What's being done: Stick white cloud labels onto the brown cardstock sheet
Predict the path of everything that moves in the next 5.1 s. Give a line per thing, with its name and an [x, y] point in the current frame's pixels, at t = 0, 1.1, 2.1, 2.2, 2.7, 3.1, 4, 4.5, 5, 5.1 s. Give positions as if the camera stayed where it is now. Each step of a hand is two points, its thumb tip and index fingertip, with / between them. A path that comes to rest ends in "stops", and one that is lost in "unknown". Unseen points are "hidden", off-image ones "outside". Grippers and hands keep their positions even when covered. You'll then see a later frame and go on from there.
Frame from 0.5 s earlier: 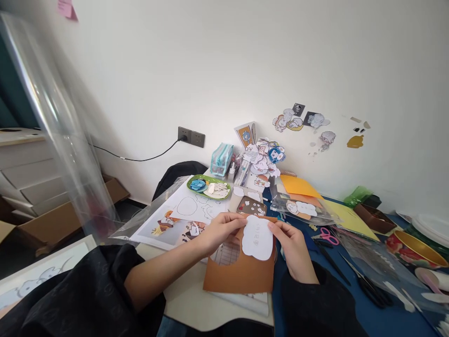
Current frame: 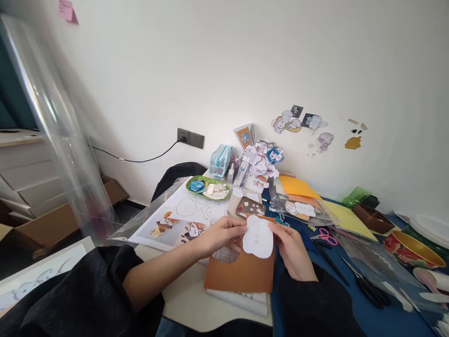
brown cardstock sheet: [243, 265] [245, 264] [246, 259] [247, 259] [247, 261] [248, 261] [248, 259] stops
left hand: [253, 228]/[254, 238] [254, 226]/[255, 236] [255, 233]/[259, 228] [255, 233]/[259, 229] [254, 231]/[257, 231] [252, 242]/[256, 228] [248, 253]/[257, 230] [254, 235]/[251, 231] [253, 229]/[249, 239] [252, 228]/[249, 238]
right hand: [267, 221]/[263, 226] [268, 220]/[269, 232] [271, 219]/[272, 232] [271, 220]/[271, 232] [271, 220]/[272, 232] [271, 220]/[272, 232] stops

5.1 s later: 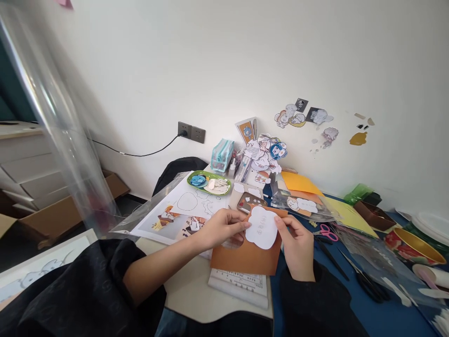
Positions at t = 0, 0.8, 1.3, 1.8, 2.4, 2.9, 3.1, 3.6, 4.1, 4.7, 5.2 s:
brown cardstock sheet: [248, 253] [245, 258] [244, 256] [243, 258] [268, 194] [264, 185] [270, 185] [270, 191] [262, 177] [265, 191] [258, 186]
white cloud label with writing: [262, 227] [257, 231] [256, 231] [256, 233] [278, 173] [274, 163] [276, 164] [278, 166] [260, 158] [254, 168] [248, 166]
left hand: [254, 225]/[251, 235] [251, 218]/[253, 223] [251, 215]/[250, 227] [250, 215]/[247, 227] [270, 153]/[264, 167] [271, 145]/[267, 155] [273, 148]/[271, 159] [271, 143]/[262, 166] [263, 140]/[253, 150] [263, 147]/[254, 170] [260, 137]/[246, 164]
right hand: [275, 218]/[276, 231] [271, 220]/[273, 234] [270, 220]/[272, 233] [283, 219]/[278, 228] [294, 154]/[278, 156] [284, 139]/[271, 146] [285, 140]/[275, 149] [294, 138]/[288, 165] [267, 172]/[267, 171] [276, 159]/[282, 183] [261, 173]/[279, 184]

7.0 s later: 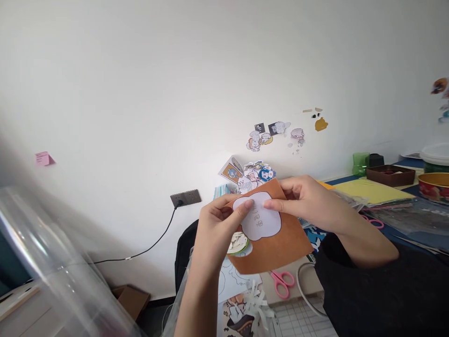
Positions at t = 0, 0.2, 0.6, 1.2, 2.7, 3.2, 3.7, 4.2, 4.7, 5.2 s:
brown cardstock sheet: [270, 234] [267, 238] [269, 250] [247, 239] [238, 223] [323, 287] [328, 299] [319, 307] stops
white cloud label with writing: [257, 216] [257, 218] [261, 222] [243, 217] [236, 203] [318, 253] [337, 274] [326, 274] stops
white cloud label: hidden hidden hidden [326, 210] [323, 209] [305, 170] [301, 192] [265, 197] [248, 205] [248, 204]
left hand: [256, 200]/[254, 205] [256, 202]/[255, 209] [244, 201]/[250, 225] [250, 208]/[245, 215] [237, 196]/[228, 188] [315, 253]/[300, 224] [342, 276]/[333, 252] [280, 207]/[283, 214] [273, 211]/[271, 219] [272, 213]/[271, 219]
right hand: [263, 203]/[260, 206] [260, 205]/[256, 206] [264, 191]/[255, 199] [252, 202]/[254, 213] [319, 184]/[321, 184] [322, 164]/[324, 168] [321, 183]/[325, 189] [290, 193]/[283, 197] [278, 201]/[266, 209] [272, 203]/[277, 217]

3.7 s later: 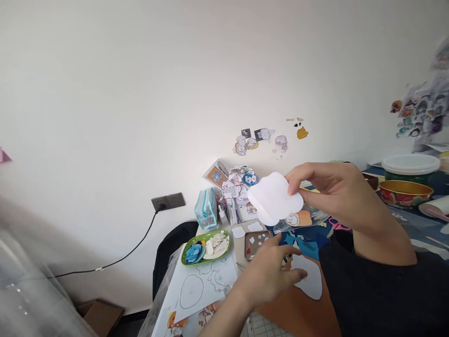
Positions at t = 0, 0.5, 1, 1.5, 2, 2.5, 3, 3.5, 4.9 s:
brown cardstock sheet: [298, 301] [278, 311] stops
white cloud label with writing: [307, 276] [286, 278] stops
white cloud label: [275, 198] [240, 204] [222, 212] [222, 211] [221, 209] [221, 211] [222, 215] [223, 216] [181, 207]
left hand: [310, 278]/[305, 255] [252, 214]/[255, 220] [242, 218]/[241, 226] [243, 220]/[243, 225] [241, 218]/[243, 224] [242, 218]/[244, 230] [242, 221]/[242, 240] [242, 220]/[241, 238] [187, 217]/[178, 237]
right hand: [291, 191]/[292, 197] [262, 200]/[254, 204] [249, 208]/[236, 217] [242, 211]/[247, 224] [247, 202]/[257, 227] [241, 207]/[246, 209] [246, 216]/[238, 225] [248, 214]/[241, 225] [244, 211]/[240, 222]

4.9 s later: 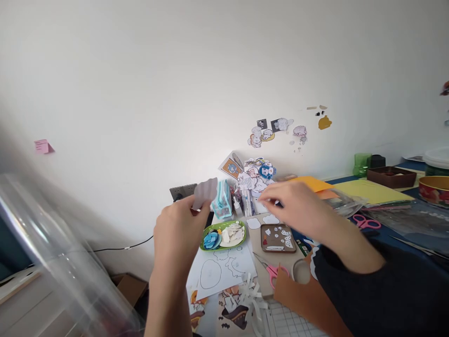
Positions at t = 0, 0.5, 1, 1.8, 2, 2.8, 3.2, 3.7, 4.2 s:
white cloud label: [205, 193] [206, 191] [233, 193] [245, 198] [244, 196] stops
left hand: [208, 203]/[201, 221] [210, 201]/[208, 213] [245, 206]/[239, 222] [242, 193]/[241, 199] [243, 197]/[245, 199] [240, 199]/[245, 206] [241, 200]/[246, 207] [242, 199]/[247, 207] [241, 198]/[246, 204]
right hand: [265, 200]/[261, 211] [235, 245]/[244, 262] [250, 205]/[242, 198] [256, 194]/[260, 183] [254, 197]/[251, 201] [252, 198]/[239, 192] [251, 197]/[241, 194] [252, 197]/[241, 195] [256, 196]/[251, 200]

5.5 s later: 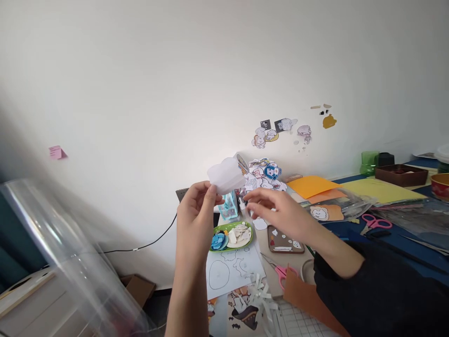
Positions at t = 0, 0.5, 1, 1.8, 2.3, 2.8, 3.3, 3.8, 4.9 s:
white cloud label: [225, 175] [240, 180] [239, 179] [251, 181] [254, 181] [265, 190] [246, 181] [246, 184] [248, 187]
left hand: [214, 187]/[217, 190] [228, 186]/[226, 191] [228, 188]/[228, 191] [238, 188]/[246, 199] [245, 194]/[246, 205] [262, 203]/[262, 218] [251, 196]/[258, 208] [255, 199]/[258, 216] [256, 204]/[258, 220]
right hand: [249, 205]/[243, 203] [248, 230]/[234, 226] [245, 208]/[238, 200] [264, 186]/[262, 190] [269, 185]/[269, 188] [278, 181]/[277, 188] [266, 195]/[261, 200] [266, 198]/[253, 200] [264, 201]/[253, 204]

